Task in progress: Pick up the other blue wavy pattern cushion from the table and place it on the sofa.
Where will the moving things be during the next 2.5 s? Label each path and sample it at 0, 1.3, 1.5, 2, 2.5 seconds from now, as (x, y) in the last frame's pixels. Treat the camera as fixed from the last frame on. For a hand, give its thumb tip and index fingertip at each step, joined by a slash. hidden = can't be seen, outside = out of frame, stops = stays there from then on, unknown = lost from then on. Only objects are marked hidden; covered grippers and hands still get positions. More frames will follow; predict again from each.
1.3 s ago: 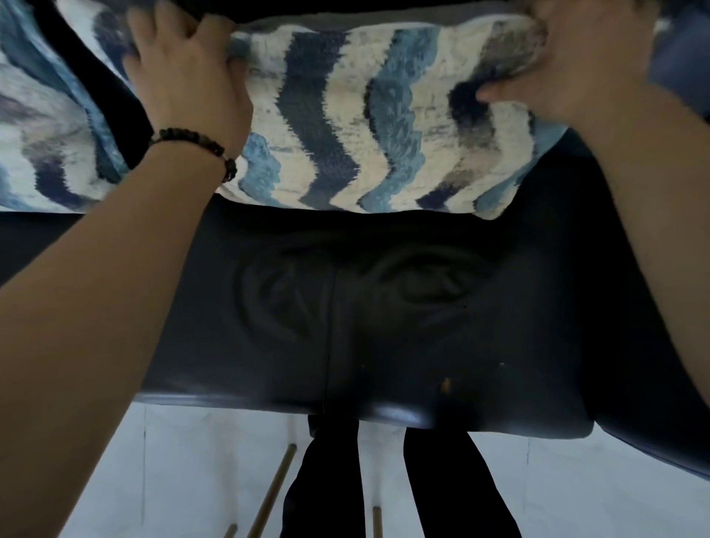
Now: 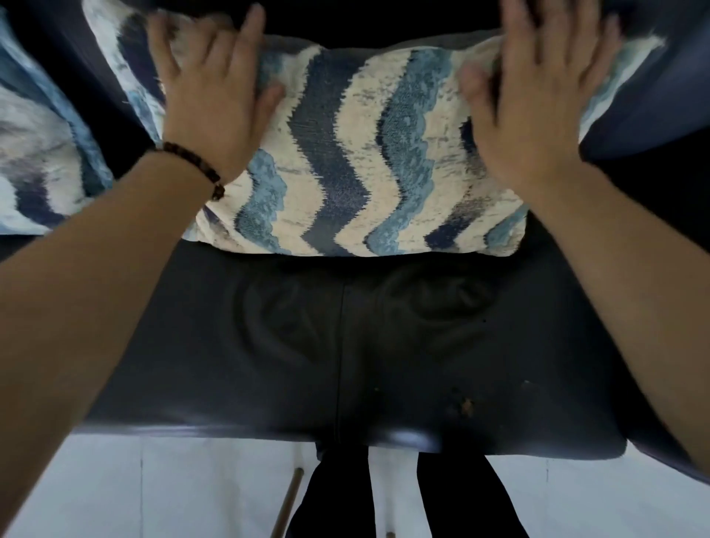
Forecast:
blue wavy pattern cushion: (361, 139) (351, 136) (350, 155) (351, 152) (351, 126)
left hand: (274, 78)/(248, 20) (278, 180)/(230, 137) (302, 205)/(259, 167) (236, 218)/(203, 229) (253, 181)/(221, 195)
right hand: (475, 60)/outside (361, 198)/(376, 140) (373, 225)/(381, 169) (379, 249)/(422, 193) (445, 234)/(516, 169)

